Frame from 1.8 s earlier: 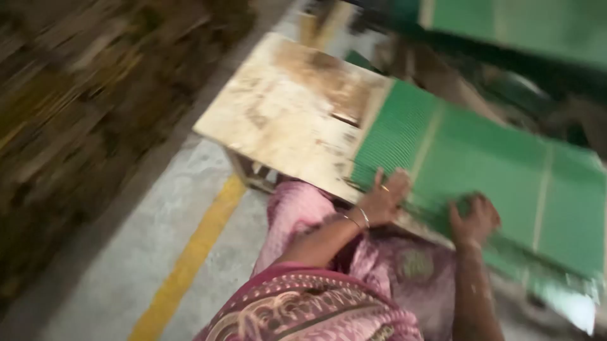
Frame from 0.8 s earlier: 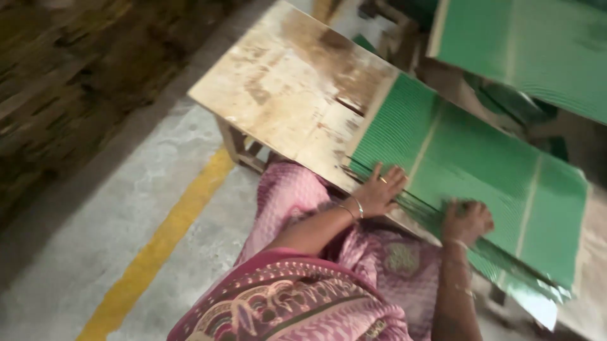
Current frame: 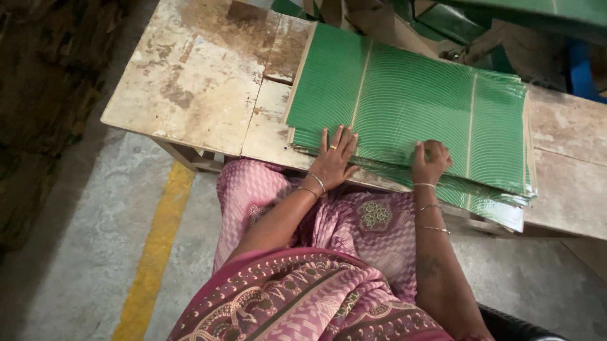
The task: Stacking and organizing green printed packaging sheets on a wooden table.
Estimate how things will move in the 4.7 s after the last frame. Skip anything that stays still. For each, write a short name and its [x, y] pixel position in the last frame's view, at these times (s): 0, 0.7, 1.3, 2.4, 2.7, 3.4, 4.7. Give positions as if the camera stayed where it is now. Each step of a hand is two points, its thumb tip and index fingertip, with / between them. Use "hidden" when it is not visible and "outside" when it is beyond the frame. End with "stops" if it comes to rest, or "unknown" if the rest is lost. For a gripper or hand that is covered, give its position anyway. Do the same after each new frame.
stack of green printed sheets: [413, 114] [413, 114] [413, 114] [439, 118] [434, 121] [428, 122] [424, 141]
left hand: [359, 168]/[356, 133] [360, 171]/[356, 136] [362, 171]/[355, 134] [314, 152]/[281, 90] [311, 159]/[286, 105] [322, 157]/[288, 102] [322, 151]/[280, 99]
right hand: [415, 143]/[420, 146] [401, 145]/[413, 144] [383, 167]/[398, 148] [406, 142]/[438, 128] [407, 145]/[427, 141] [405, 146]/[422, 148] [399, 139]/[441, 129]

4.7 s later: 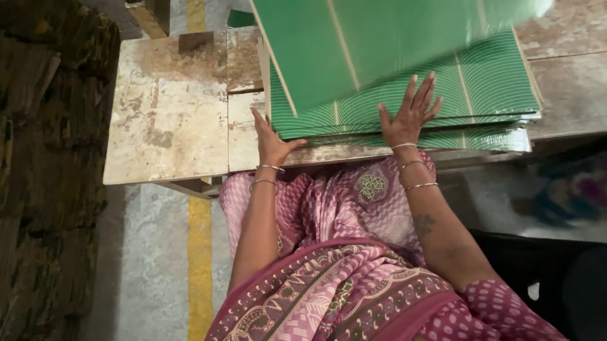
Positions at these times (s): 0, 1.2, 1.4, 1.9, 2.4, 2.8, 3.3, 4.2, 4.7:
stack of green printed sheets: [403, 95] [406, 70] [401, 70] [418, 67] [506, 74] [573, 98] [573, 98] [573, 98] hidden
stack of green printed sheets: hidden hidden hidden hidden hidden [399, 63] [400, 81] [387, 91] [396, 93]
left hand: [306, 142]/[249, 108] [306, 144]/[254, 110] [305, 145]/[256, 111] [307, 147]/[261, 110] [316, 140]/[277, 106] [352, 144]/[336, 113] [354, 158]/[342, 136] [349, 157]/[337, 131] [349, 160]/[337, 127]
right hand: [378, 102]/[415, 76] [362, 120]/[376, 96] [353, 128]/[364, 101] [369, 114]/[386, 89] [509, 109]/[551, 114] [401, 108]/[437, 84] [377, 116]/[408, 89] [369, 130]/[393, 99] [369, 128]/[383, 102]

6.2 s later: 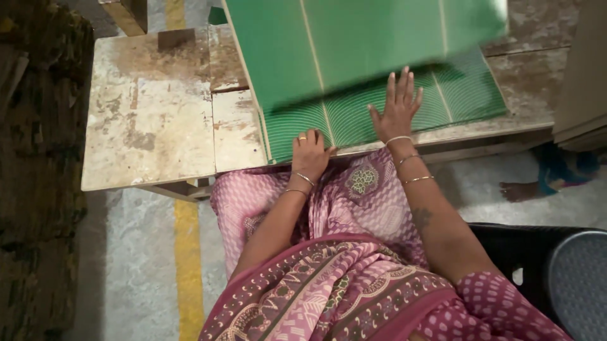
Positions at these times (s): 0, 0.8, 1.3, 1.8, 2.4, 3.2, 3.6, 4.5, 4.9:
stack of green printed sheets: [379, 104] [379, 104] [376, 85] [376, 93] [368, 83] [364, 83] [367, 83] [370, 81] [368, 78]
right hand: [366, 104]/[394, 73] [371, 103]/[399, 73] [363, 128]/[378, 104] [366, 113]/[391, 83] [361, 109]/[386, 76] [370, 116]/[385, 116] [365, 108]/[386, 81] [363, 108]/[382, 79] [356, 123]/[372, 108]

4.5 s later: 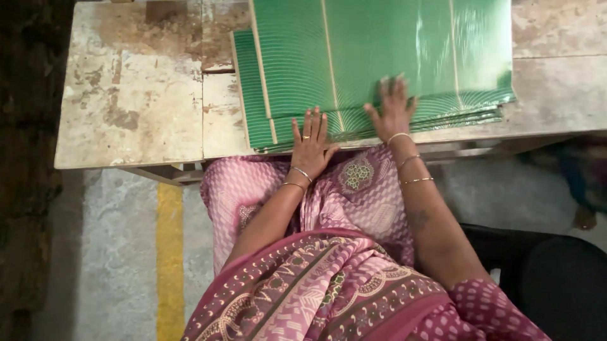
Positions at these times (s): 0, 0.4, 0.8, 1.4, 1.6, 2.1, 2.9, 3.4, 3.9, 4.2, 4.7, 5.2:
stack of green printed sheets: [375, 76] [373, 73] [374, 90] [377, 71] [375, 79] [372, 69] [378, 61] [378, 66] [382, 63] [383, 73] [376, 62] [380, 74]
left hand: [339, 146]/[324, 113] [340, 148]/[324, 114] [340, 146]/[324, 113] [346, 150]/[327, 114] [316, 115]/[283, 85] [228, 83]/[236, 84] [237, 79]/[249, 90] [254, 78]/[253, 95] [275, 118]/[261, 124] [237, 78]/[240, 91] [254, 77]/[259, 98] [244, 74]/[253, 80]
right hand: [364, 103]/[385, 74] [357, 118]/[373, 104] [370, 100]/[403, 70] [360, 109]/[367, 81] [368, 98]/[393, 67] [367, 107]/[378, 83] [390, 95]/[412, 77] [398, 87]/[438, 68] [391, 98]/[408, 82] [396, 87]/[429, 65] [393, 96]/[405, 84] [395, 87]/[429, 63]

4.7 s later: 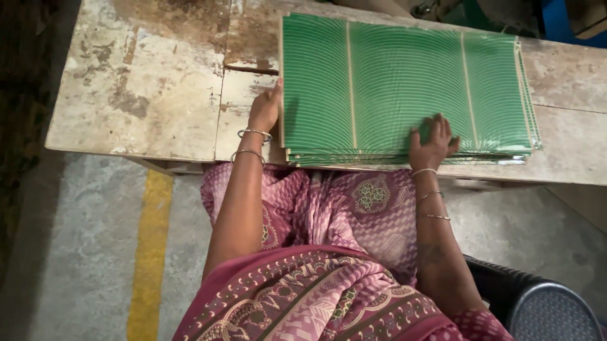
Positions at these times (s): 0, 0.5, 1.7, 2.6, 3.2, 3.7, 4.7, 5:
stack of green printed sheets: [406, 92] [408, 105] [403, 88] [398, 81] [417, 92] [463, 93] [552, 135] [552, 135]
left hand: [280, 81]/[277, 102] [271, 76]/[275, 82] [273, 77]/[278, 97] [261, 73]/[273, 90] [259, 74]/[268, 99] [272, 77]/[286, 84] [263, 70]/[272, 85] [269, 73]/[274, 87]
right hand: [413, 128]/[426, 118] [420, 121]/[458, 106] [408, 125]/[423, 113] [416, 125]/[438, 112] [423, 123]/[459, 107] [470, 131]/[490, 128] [375, 120]/[410, 101] [383, 117]/[417, 99]

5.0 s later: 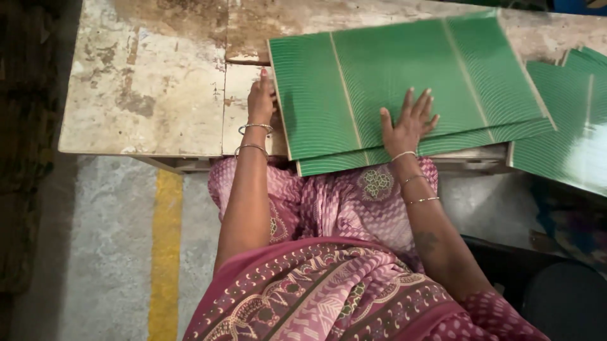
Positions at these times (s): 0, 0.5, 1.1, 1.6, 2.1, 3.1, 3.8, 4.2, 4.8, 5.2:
stack of green printed sheets: [403, 93] [403, 99] [401, 93] [400, 114] [397, 92] [395, 84] [393, 82] [393, 78] [396, 94] [384, 103]
left hand: [264, 70]/[271, 83] [273, 74]/[277, 90] [270, 69]/[277, 81] [258, 72]/[260, 95] [277, 71]/[280, 73] [260, 65]/[267, 64] [283, 76]/[285, 61] outside/[517, 300] [467, 311]/[495, 238] [525, 321]/[557, 239]
right hand: [385, 106]/[419, 84] [382, 130]/[408, 113] [414, 119]/[442, 110] [451, 113]/[481, 120] [433, 119]/[461, 122] [415, 122]/[446, 114] [388, 117]/[411, 97] [396, 109]/[434, 88] [387, 127]/[395, 100] [389, 125]/[403, 100]

